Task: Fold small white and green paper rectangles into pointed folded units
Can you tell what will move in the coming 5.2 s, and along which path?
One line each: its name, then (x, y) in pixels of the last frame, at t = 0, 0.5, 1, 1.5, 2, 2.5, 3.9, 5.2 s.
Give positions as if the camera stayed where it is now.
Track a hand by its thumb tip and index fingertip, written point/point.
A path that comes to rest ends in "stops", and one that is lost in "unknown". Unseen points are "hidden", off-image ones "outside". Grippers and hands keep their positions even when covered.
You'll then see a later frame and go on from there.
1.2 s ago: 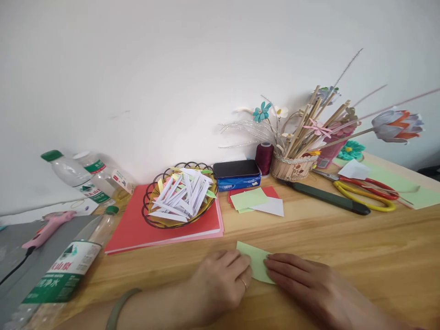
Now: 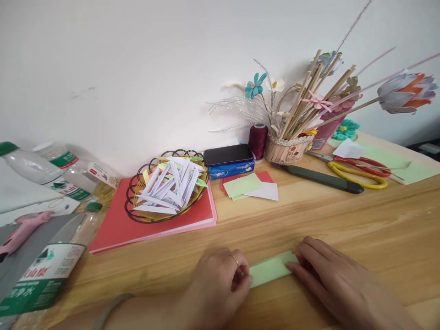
small green paper rectangle: (269, 270) (269, 269) (269, 269) (270, 266) (274, 263) (270, 266) (285, 223) (253, 231)
left hand: (241, 277)/(246, 279) (238, 272)/(244, 277) (239, 270)/(246, 277) (256, 272)/(266, 272) (248, 283)/(263, 268) (239, 293)/(242, 273) (247, 267)/(255, 246) (241, 279)/(251, 255)
right hand: (296, 260)/(299, 267) (293, 257)/(300, 271) (291, 254)/(305, 269) (293, 255)/(306, 265) outside/(262, 280) (278, 328)/(265, 280) (297, 277)/(283, 232) (285, 272)/(273, 224)

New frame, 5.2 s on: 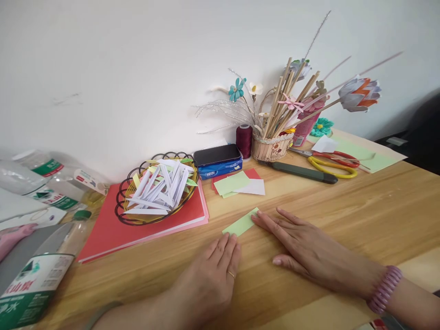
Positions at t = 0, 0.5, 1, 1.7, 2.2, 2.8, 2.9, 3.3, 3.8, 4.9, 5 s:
small green paper rectangle: (241, 224) (243, 223) (242, 224) (237, 224) (228, 220) (229, 223) (229, 225) (227, 222) (233, 229) stops
left hand: (232, 269)/(240, 247) (230, 268)/(239, 248) (230, 270)/(239, 248) (227, 255)/(236, 242) (221, 223)/(222, 224) (224, 223)/(228, 228) (224, 223)/(229, 232) (213, 222)/(220, 230) (222, 228)/(231, 233) (234, 230)/(237, 220) (237, 232)/(240, 227)
right hand: (271, 258)/(258, 215) (272, 260)/(265, 210) (265, 256)/(252, 217) (254, 223)/(244, 222) (239, 229)/(237, 223) (237, 222)/(232, 224) (237, 222)/(232, 226) (258, 194)/(256, 203) (241, 223)/(237, 229) (246, 221)/(228, 214) (247, 230)/(223, 225)

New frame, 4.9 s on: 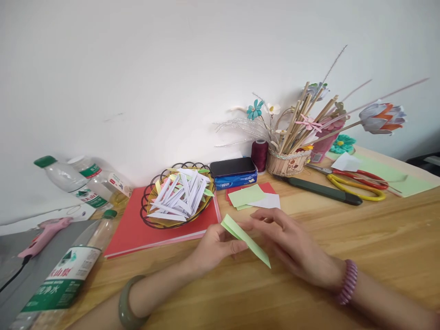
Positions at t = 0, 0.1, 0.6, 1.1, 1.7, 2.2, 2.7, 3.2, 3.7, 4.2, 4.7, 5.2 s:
small green paper rectangle: (246, 240) (246, 243) (246, 250) (251, 239) (249, 234) stops
left hand: (251, 244)/(252, 235) (254, 246)/(255, 242) (255, 250)/(256, 247) (240, 242)/(246, 222) (237, 259)/(243, 254) (238, 262)/(237, 266) (236, 263)/(234, 273) (237, 262)/(242, 255) (238, 265)/(239, 263) (234, 262)/(239, 263) (238, 260)/(241, 256) (236, 268)/(241, 260)
right hand: (263, 237)/(244, 228) (264, 246)/(239, 238) (267, 253)/(243, 245) (266, 250)/(256, 245) (258, 254)/(251, 254) (253, 246)/(257, 256) (251, 246)/(255, 255) (250, 245)/(256, 256) (252, 242)/(255, 252) (250, 251)/(255, 254) (254, 255)/(257, 263) (253, 247)/(256, 257)

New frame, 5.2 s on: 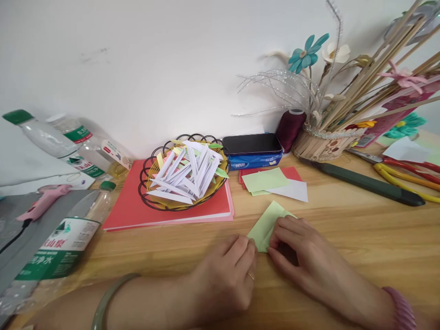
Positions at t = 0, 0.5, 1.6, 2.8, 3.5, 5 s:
small green paper rectangle: (267, 226) (267, 226) (267, 227) (284, 248) (282, 274) (284, 276)
left hand: (253, 267)/(257, 255) (258, 260)/(262, 248) (254, 268)/(263, 250) (254, 251)/(258, 240) (254, 256)/(262, 243) (254, 253)/(261, 242)
right hand: (272, 243)/(276, 254) (271, 242)/(276, 254) (276, 242)/(277, 251) (286, 239)/(276, 232) (277, 238)/(275, 240) (287, 254)/(271, 247)

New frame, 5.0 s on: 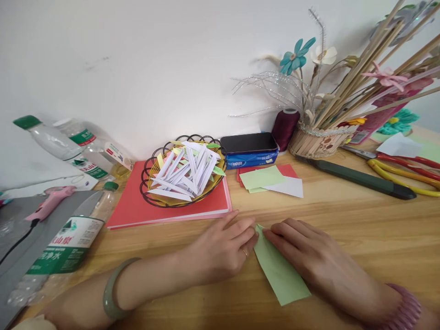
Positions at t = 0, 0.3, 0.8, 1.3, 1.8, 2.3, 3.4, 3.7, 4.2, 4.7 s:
small green paper rectangle: (279, 267) (281, 269) (280, 268) (280, 269) (279, 269) (275, 267) (269, 222) (267, 222) (268, 222) (272, 222)
left hand: (251, 246)/(258, 236) (252, 245)/(262, 237) (254, 247)/(261, 238) (251, 247)/(260, 239) (254, 250)/(263, 239) (252, 243)/(265, 236) (259, 246)/(255, 249) (259, 246)/(255, 248) (268, 246)/(257, 246) (266, 249)/(260, 245)
right hand: (281, 245)/(267, 241) (279, 246)/(267, 244) (276, 240)/(259, 234) (281, 244)/(262, 238) (291, 253)/(268, 245) (304, 285)/(297, 294) (276, 232)/(281, 243) (276, 230)/(282, 244) (277, 231)/(281, 242) (302, 256)/(278, 246)

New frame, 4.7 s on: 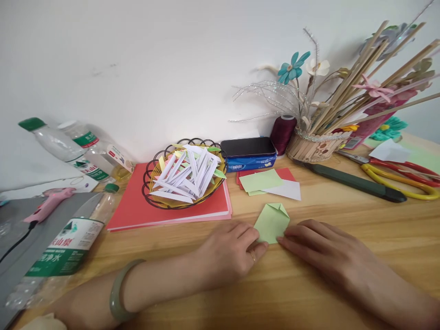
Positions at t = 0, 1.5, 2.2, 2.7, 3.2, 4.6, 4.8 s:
small green paper rectangle: (271, 224) (271, 262) (270, 263) (270, 264) (270, 263) (261, 229) (260, 227)
left hand: (265, 250)/(259, 247) (255, 241)/(258, 237) (254, 244)/(259, 238) (263, 242)/(251, 240) (257, 244)/(259, 238) (254, 242)/(249, 247) (256, 242)/(248, 240)
right hand: (300, 257)/(277, 248) (272, 238)/(270, 241) (273, 245)/(269, 250) (272, 243)/(261, 240) (280, 243)/(259, 236) (281, 237)/(273, 239) (280, 234)/(274, 237)

